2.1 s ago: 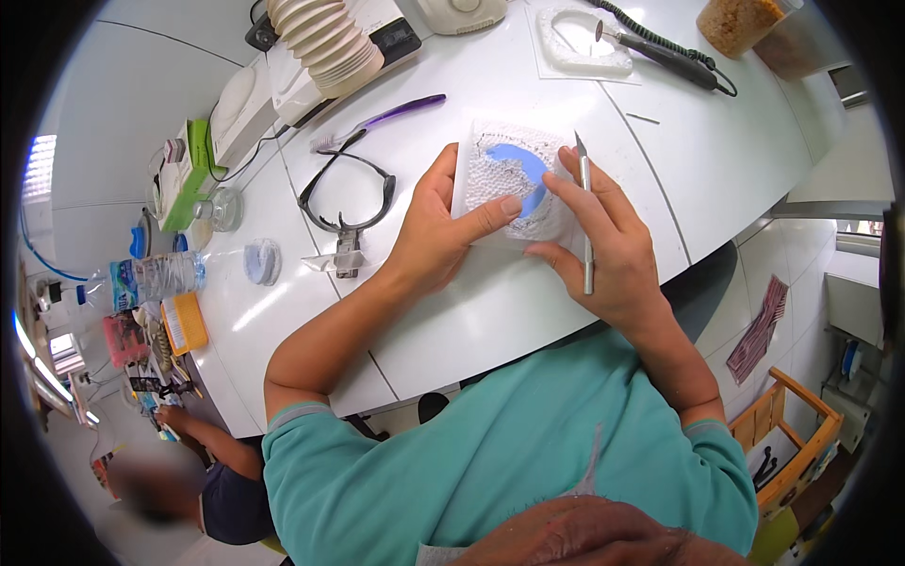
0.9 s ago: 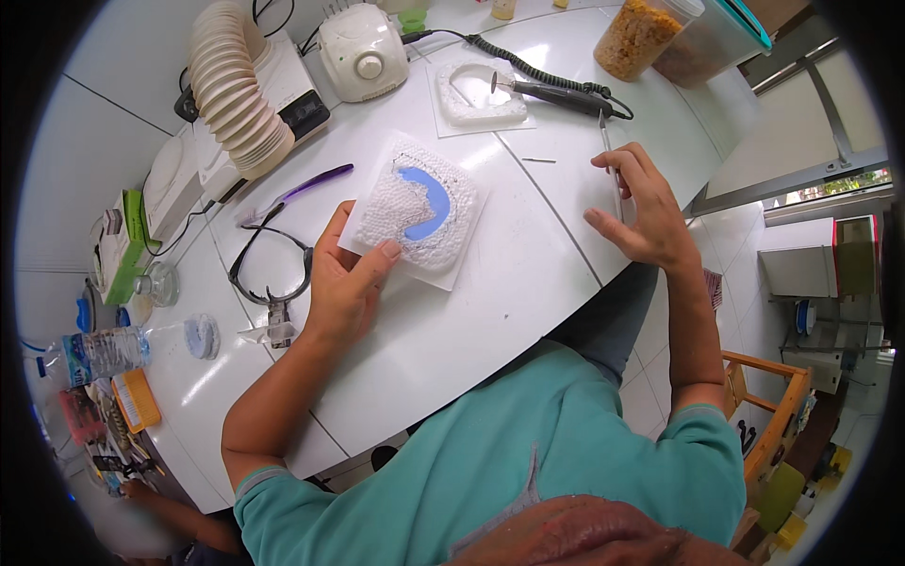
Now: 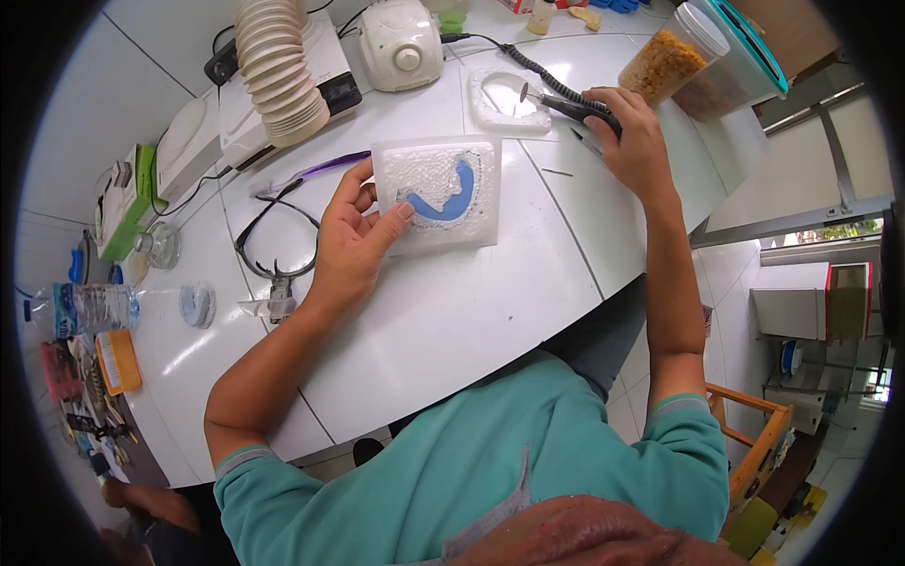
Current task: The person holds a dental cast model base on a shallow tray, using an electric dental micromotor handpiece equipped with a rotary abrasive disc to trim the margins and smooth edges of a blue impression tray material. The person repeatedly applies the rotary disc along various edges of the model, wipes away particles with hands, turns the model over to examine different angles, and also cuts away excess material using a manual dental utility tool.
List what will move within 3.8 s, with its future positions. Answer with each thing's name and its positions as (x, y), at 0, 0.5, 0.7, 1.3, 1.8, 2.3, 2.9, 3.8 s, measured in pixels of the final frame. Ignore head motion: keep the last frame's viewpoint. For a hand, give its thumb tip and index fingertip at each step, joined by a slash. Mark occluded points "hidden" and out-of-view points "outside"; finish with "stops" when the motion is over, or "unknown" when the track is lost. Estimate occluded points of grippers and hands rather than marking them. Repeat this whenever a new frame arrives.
clear square plastic tray with blue dental cast: (437, 194) (438, 200) (434, 201) (431, 205) (431, 210) (460, 222) (454, 216) (437, 194)
black micromotor handpiece with abrasive disc: (581, 112) (598, 98) (556, 159) (534, 187) (531, 172) (634, 160) (632, 166) (559, 176)
left hand: (406, 210)/(389, 161) (409, 208)/(396, 184) (410, 214)/(392, 187) (416, 230)/(382, 159) (414, 234)/(383, 162) (428, 260)/(435, 257) (435, 268)/(438, 279) (433, 243)/(422, 205)
right hand: (592, 118)/(591, 95) (588, 105)/(581, 78) (554, 168)/(540, 131) (519, 198)/(519, 156) (517, 185)/(517, 148) (630, 156)/(618, 139) (639, 163)/(616, 146) (545, 183)/(544, 143)

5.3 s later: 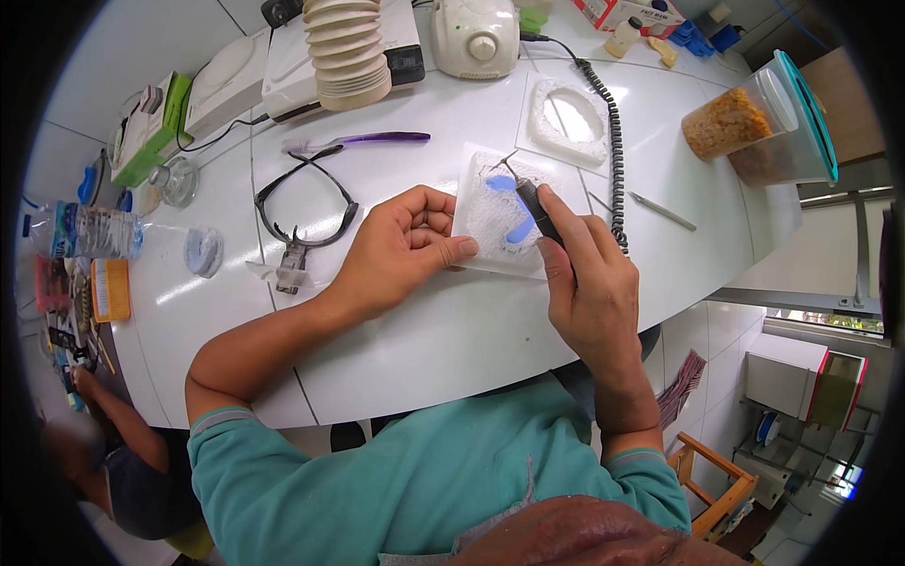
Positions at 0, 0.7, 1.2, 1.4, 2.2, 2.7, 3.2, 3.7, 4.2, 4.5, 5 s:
clear square plastic tray with blue dental cast: (512, 212) (515, 211) (513, 207) (512, 207) (511, 206) (508, 207) (508, 206) (509, 206) (506, 223) (499, 227) (496, 229)
black micromotor handpiece with abrasive disc: (543, 215) (536, 204) (531, 200) (531, 201) (529, 202) (526, 202) (526, 201) (525, 201) (541, 193) (548, 201) (534, 210)
left hand: (472, 244)/(464, 215) (466, 247)/(462, 220) (465, 243)/(464, 215) (464, 242)/(466, 214) (462, 240)/(467, 211) (459, 238)/(466, 210) (458, 235)/(465, 207) (458, 233)/(464, 207) (450, 221)/(466, 204) (438, 211)/(459, 199) (438, 215)/(456, 199)
right hand: (553, 244)/(549, 191) (556, 234)/(538, 176) (551, 231)/(536, 175) (550, 230)/(534, 174) (545, 239)/(534, 177) (546, 231)/(530, 178) (545, 232)/(531, 176) (542, 231)/(529, 177) (555, 222)/(547, 167) (571, 226)/(553, 176) (554, 238)/(537, 188)

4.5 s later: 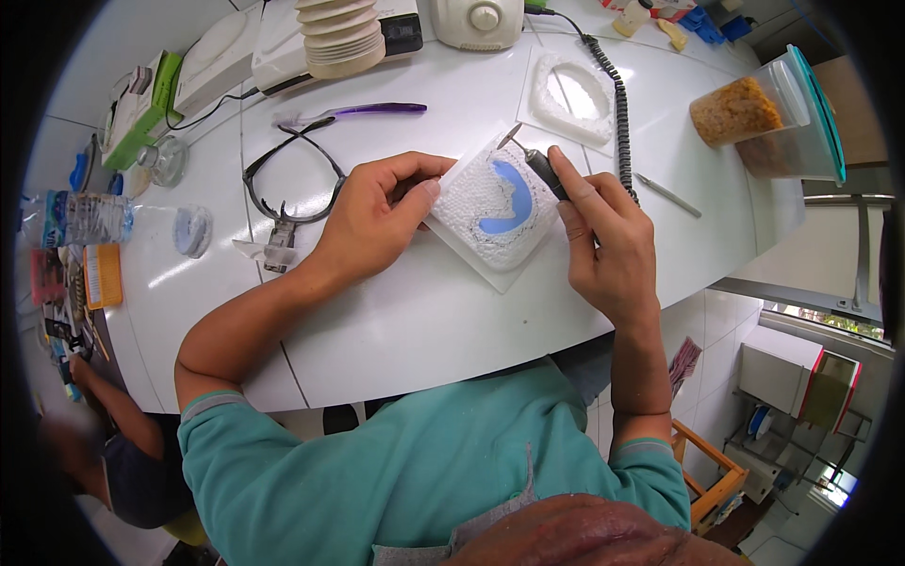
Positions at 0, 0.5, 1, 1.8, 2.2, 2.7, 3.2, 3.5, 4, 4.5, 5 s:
clear square plastic tray with blue dental cast: (498, 204) (495, 206) (494, 205) (493, 205) (493, 205) (493, 206) (493, 205) (483, 220) stops
black micromotor handpiece with abrasive disc: (550, 178) (535, 187) (533, 188) (528, 191) (528, 192) (528, 193) (528, 191) (566, 181) (564, 194) (560, 192) (557, 190)
right hand: (573, 205)/(556, 152) (555, 217)/(539, 164) (553, 217)/(538, 165) (553, 224)/(531, 166) unknown

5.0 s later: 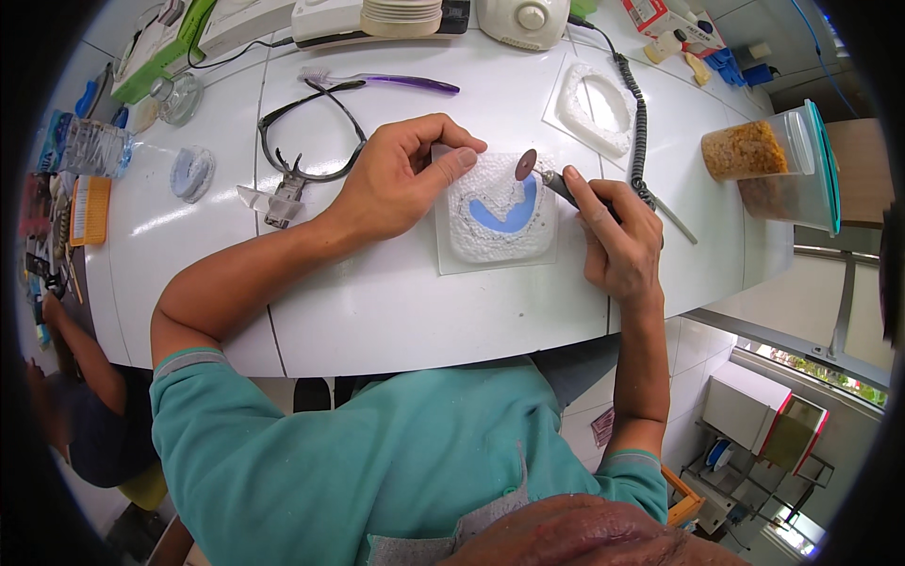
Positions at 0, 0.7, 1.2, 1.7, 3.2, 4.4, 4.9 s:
right hand: (589, 218)/(567, 171) (595, 213)/(581, 164) (588, 218)/(567, 171) (590, 219)/(567, 173) (593, 220)/(571, 177) (587, 228)/(560, 187) (587, 228)/(559, 188)

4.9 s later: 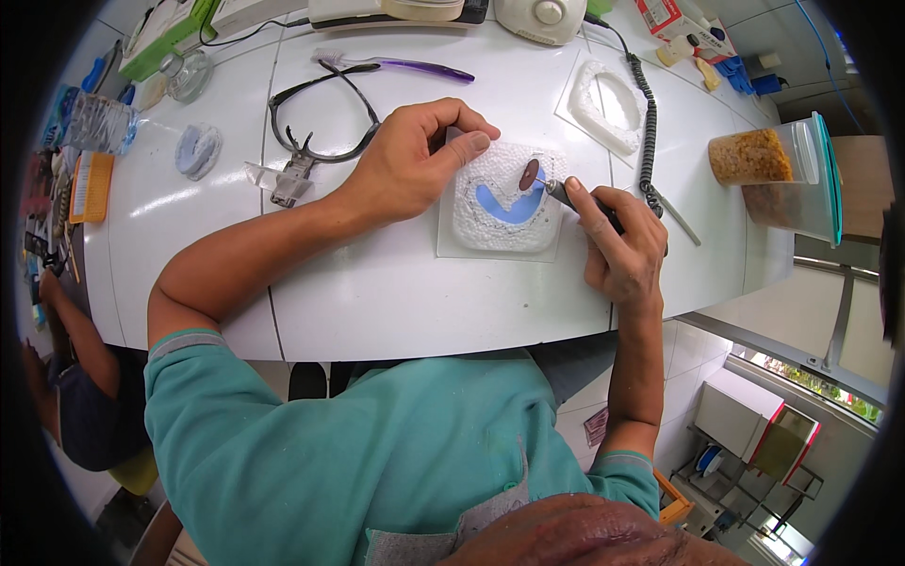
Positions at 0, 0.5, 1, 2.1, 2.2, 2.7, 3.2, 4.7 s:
clear square plastic tray with blue dental cast: (502, 198) (503, 196) (503, 196) (515, 186) (516, 182) (519, 178) (518, 178) (548, 134)
black micromotor handpiece with abrasive disc: (578, 202) (579, 205) (578, 206) (596, 211) (591, 213) (585, 212) (582, 210) (687, 98)
left hand: (483, 144)/(489, 143) (482, 143)/(488, 140) (483, 142)/(488, 139) (473, 169)/(478, 134) (479, 174)/(481, 145) (483, 176)/(482, 157) (485, 174)/(482, 158) (491, 160)/(506, 125)
right hand: (594, 223)/(569, 181) (594, 224)/(572, 184) (592, 227)/(568, 186) (601, 231)/(594, 190) (599, 233)/(591, 192) (594, 231)/(581, 190) (594, 230)/(579, 187) (690, 107)/(688, 87)

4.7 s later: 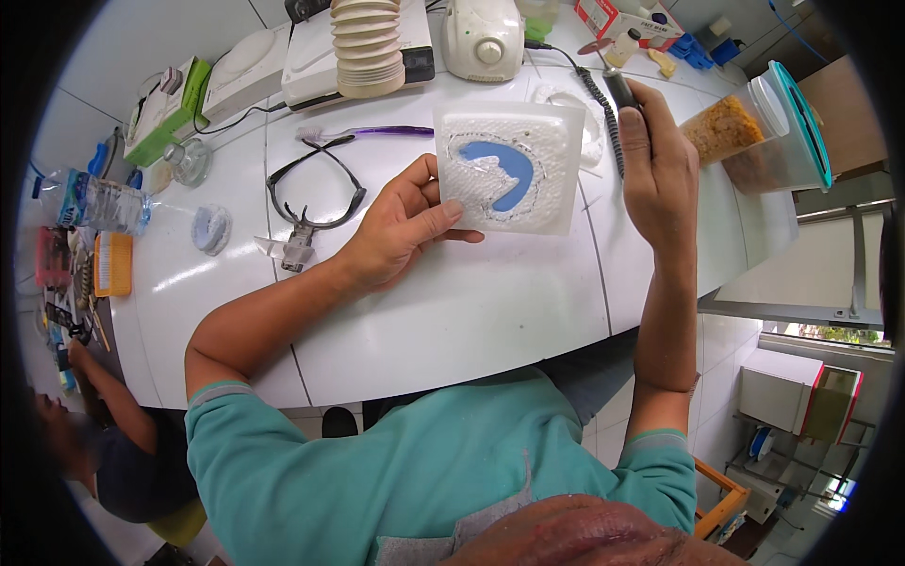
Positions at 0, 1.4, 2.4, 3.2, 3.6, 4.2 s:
clear square plastic tray with blue dental cast: (508, 168) (482, 165) (487, 170) (522, 231) (513, 248) (507, 249)
black micromotor handpiece with abrasive disc: (622, 98) (619, 131) (621, 131) (626, 153) stops
left hand: (460, 204)/(470, 168) (451, 210)/(462, 154) (456, 212)/(470, 159) (474, 251)/(503, 211) (493, 271)/(504, 245) (488, 273)/(503, 250)
right hand: (627, 105)/(625, 86) (621, 137)/(613, 119) (616, 145)/(616, 122) (574, 213)/(559, 185) (562, 230)/(540, 210) (558, 225)/(535, 209)

